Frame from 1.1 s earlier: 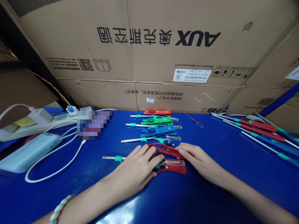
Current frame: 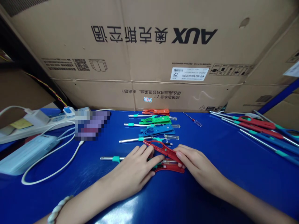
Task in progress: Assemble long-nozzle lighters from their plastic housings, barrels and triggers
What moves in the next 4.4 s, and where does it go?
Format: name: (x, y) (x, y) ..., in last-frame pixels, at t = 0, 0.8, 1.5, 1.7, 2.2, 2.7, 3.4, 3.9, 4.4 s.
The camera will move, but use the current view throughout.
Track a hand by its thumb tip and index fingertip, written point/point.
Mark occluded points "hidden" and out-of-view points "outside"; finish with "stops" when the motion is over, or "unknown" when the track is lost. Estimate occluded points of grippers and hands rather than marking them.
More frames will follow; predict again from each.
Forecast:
red lighter body with metal barrel: (161, 167) (161, 167) (161, 167) (161, 167) (161, 167) (161, 167) (161, 167) (154, 168) (153, 169)
red plastic housing cover: (164, 151) (165, 156) (171, 145) (174, 141) (163, 154) (163, 153) (165, 154) (164, 161) (164, 162)
left hand: (155, 170)/(166, 159) (153, 169)/(162, 167) (154, 172)/(157, 159) (147, 149)/(149, 150) (149, 142)/(154, 151) (152, 155)/(152, 158) (146, 152)/(152, 149) (142, 157)/(144, 158) (141, 157)/(143, 159)
right hand: (175, 150)/(177, 164) (175, 156)/(170, 163) (174, 145)/(176, 152) (178, 142)/(178, 149) (183, 151)/(175, 152) (181, 149)/(173, 146) (176, 156)/(169, 154) (171, 167)/(165, 161) (170, 167)/(165, 161)

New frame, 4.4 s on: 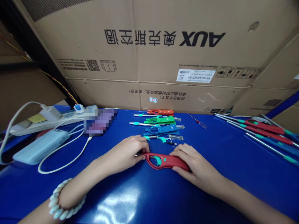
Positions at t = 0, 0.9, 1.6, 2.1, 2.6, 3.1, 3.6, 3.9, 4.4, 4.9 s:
red lighter body with metal barrel: (159, 165) (159, 164) (159, 165) (160, 164) (161, 160) (161, 158) (160, 155) (160, 153) (165, 158) (166, 159)
red plastic housing cover: (168, 160) (168, 160) (168, 161) (168, 162) (168, 157) (168, 154) (168, 152) (170, 151) (176, 158) (178, 160)
left hand: (147, 154)/(148, 157) (146, 155)/(147, 157) (145, 156)/(148, 157) (145, 157)/(147, 157) (152, 157)/(155, 156) (155, 157)/(157, 154) (156, 154)/(157, 152) (156, 152)/(159, 147) (150, 160)/(161, 152) (150, 162)/(161, 153)
right hand: (174, 165)/(170, 160) (173, 166)/(169, 159) (172, 168)/(170, 159) (173, 169)/(170, 161) (176, 162)/(174, 159) (178, 159)/(176, 158) (180, 156)/(178, 155) (185, 154)/(179, 153) (196, 161)/(186, 161) (198, 165)/(189, 162)

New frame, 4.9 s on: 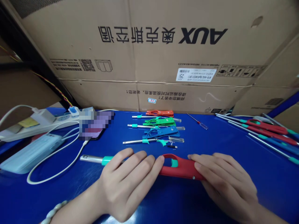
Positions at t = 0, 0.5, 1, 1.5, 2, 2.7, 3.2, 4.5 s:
red lighter body with metal barrel: (167, 168) (166, 166) (163, 169) (162, 173) (162, 171) stops
red plastic housing cover: (180, 168) (174, 162) (173, 165) (172, 168) (172, 148) (172, 146) (166, 152) (172, 154)
left hand: (149, 172)/(162, 160) (163, 166)/(165, 157) (161, 164)/(161, 161) (159, 163)/(161, 164) (151, 152)/(154, 156) (151, 162)/(155, 166) (153, 163)/(155, 166) (152, 163)/(156, 164)
right hand: (202, 171)/(192, 169) (182, 166)/(181, 163) (175, 172)/(178, 170) (176, 175)/(172, 166) (179, 155)/(179, 157) (181, 153)/(181, 160) (177, 164)/(170, 164) (176, 157)/(170, 164)

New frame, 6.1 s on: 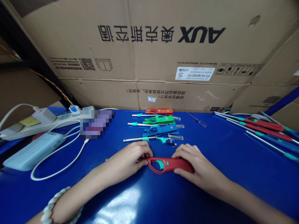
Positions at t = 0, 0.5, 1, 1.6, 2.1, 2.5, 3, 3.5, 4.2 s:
red lighter body with metal barrel: (161, 168) (161, 167) (161, 167) (161, 162) (161, 160) (159, 152) (165, 156) (169, 149) (165, 155)
red plastic housing cover: (171, 164) (170, 163) (170, 163) (169, 158) (170, 157) (168, 149) (169, 157) (173, 150) (169, 155)
left hand: (150, 160)/(154, 161) (150, 159)/(153, 161) (148, 159)/(150, 163) (150, 158)/(155, 158) (151, 154)/(156, 154) (146, 149)/(152, 147) (161, 156)/(166, 153) (143, 147)/(147, 136) (154, 155)/(153, 161)
right hand: (176, 168)/(173, 164) (175, 166)/(172, 161) (174, 167)/(173, 163) (175, 164)/(173, 163) (180, 161)/(177, 164) (182, 154)/(181, 159) (169, 164)/(168, 159) (176, 154)/(174, 152) (178, 157)/(174, 159)

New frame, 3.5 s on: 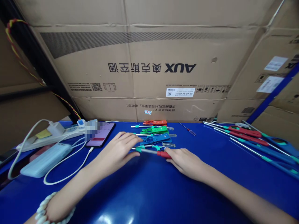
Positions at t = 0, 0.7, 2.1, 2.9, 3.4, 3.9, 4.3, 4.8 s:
red lighter body with metal barrel: (162, 154) (158, 160) (153, 167) (149, 162) (140, 160) (139, 161) (139, 161) (158, 162)
red plastic housing cover: (166, 155) (161, 159) (154, 166) hidden hidden hidden hidden hidden
left hand: (140, 152)/(143, 143) (148, 159)/(148, 164) (147, 168)/(144, 173) (142, 163)/(147, 161) (164, 166)/(167, 163) (164, 166)/(164, 162) (163, 166)/(162, 163) (164, 168)/(164, 155)
right hand: (168, 159)/(167, 157) (169, 161)/(166, 163) (155, 170)/(159, 165) (175, 147)/(175, 151) (168, 152)/(168, 154) (168, 158)/(167, 160) (167, 160)/(167, 160) (166, 164)/(165, 163)

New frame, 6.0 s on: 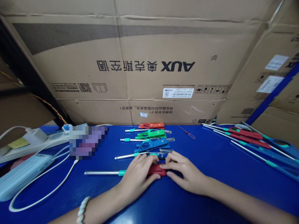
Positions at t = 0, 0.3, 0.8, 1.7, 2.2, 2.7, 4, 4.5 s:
red lighter body with metal barrel: (153, 170) (154, 170) (157, 171) stops
small red-handled screwdriver: (187, 133) (187, 133) (209, 125) (174, 152) (174, 152) (161, 154) stops
left hand: (159, 176)/(159, 164) (159, 174)/(157, 169) (161, 175)/(162, 169) (161, 176)/(162, 170) (162, 176)/(162, 170) (162, 176)/(163, 170) (162, 176)/(161, 171) (161, 176)/(160, 171)
right hand: (167, 173)/(159, 172) (183, 138)/(180, 132) (204, 123)/(206, 123) (176, 147)/(175, 147) (177, 147)/(175, 147) (163, 153)/(152, 149) (165, 153)/(160, 150) (166, 153)/(157, 148)

